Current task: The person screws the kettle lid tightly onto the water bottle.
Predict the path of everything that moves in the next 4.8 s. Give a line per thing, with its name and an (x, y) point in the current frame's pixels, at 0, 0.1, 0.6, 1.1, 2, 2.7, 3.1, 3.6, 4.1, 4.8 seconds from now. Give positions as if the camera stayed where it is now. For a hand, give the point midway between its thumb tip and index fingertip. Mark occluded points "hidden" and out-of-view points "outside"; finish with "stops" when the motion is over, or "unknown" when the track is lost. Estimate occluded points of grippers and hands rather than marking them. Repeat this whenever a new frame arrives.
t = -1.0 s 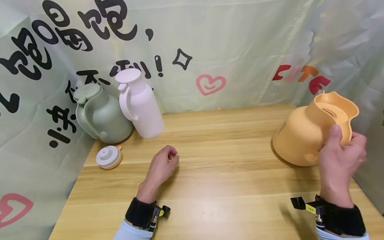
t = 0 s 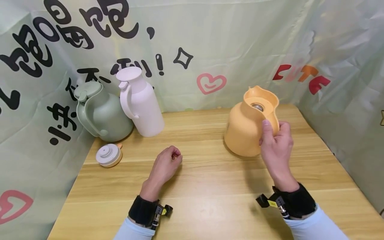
orange thermos kettle: (250, 125) (242, 124) (221, 124) (222, 128) (210, 128) (203, 125) stops
orange and white kettle lid: (109, 155) (109, 155) (109, 155) (109, 155) (109, 155) (109, 155) (109, 155) (111, 149) (110, 151) (121, 152)
left hand: (183, 156) (184, 156) (187, 153) (200, 135) (192, 127) (179, 119) (159, 131) (117, 146) (110, 152) (121, 151)
right hand: (272, 123) (263, 123) (231, 124) (204, 140) (213, 150) (218, 149) (225, 148) (230, 150) stops

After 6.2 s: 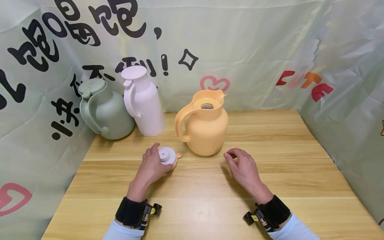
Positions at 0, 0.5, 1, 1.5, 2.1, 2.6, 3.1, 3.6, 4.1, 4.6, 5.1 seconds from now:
orange and white kettle lid: (167, 158) (177, 160) (195, 155) (208, 148) (215, 139) (231, 101) (210, 91) (204, 97) (204, 99) stops
left hand: (167, 155) (178, 157) (195, 151) (205, 146) (197, 136) (183, 116) (196, 122) (201, 130) (202, 133) stops
right hand: (230, 156) (229, 156) (224, 154) (215, 151) (224, 138) (241, 97) (216, 85) (207, 93) (208, 97) (207, 100) (207, 100)

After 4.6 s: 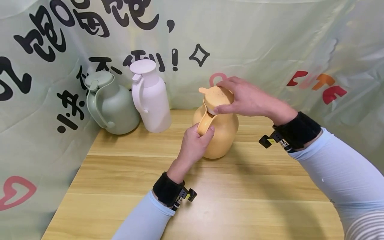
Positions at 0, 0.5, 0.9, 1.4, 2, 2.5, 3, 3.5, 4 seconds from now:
right hand: (220, 98) (220, 99) (221, 99) (219, 96) (216, 97) (220, 86) (218, 99) stops

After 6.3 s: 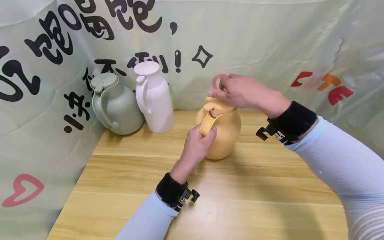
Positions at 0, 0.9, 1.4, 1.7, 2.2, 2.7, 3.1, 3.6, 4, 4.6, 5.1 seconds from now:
right hand: (216, 93) (220, 97) (220, 100) (218, 97) (219, 96) (221, 100) stops

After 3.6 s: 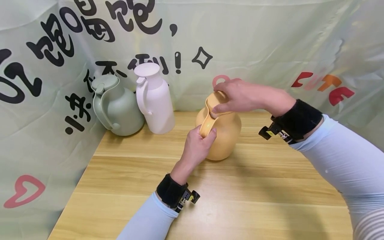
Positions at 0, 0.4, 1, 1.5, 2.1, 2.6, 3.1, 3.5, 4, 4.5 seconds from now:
right hand: (219, 103) (220, 100) (220, 103) (219, 101) (221, 103) (217, 103) (220, 104) (220, 104) (222, 105) (233, 99)

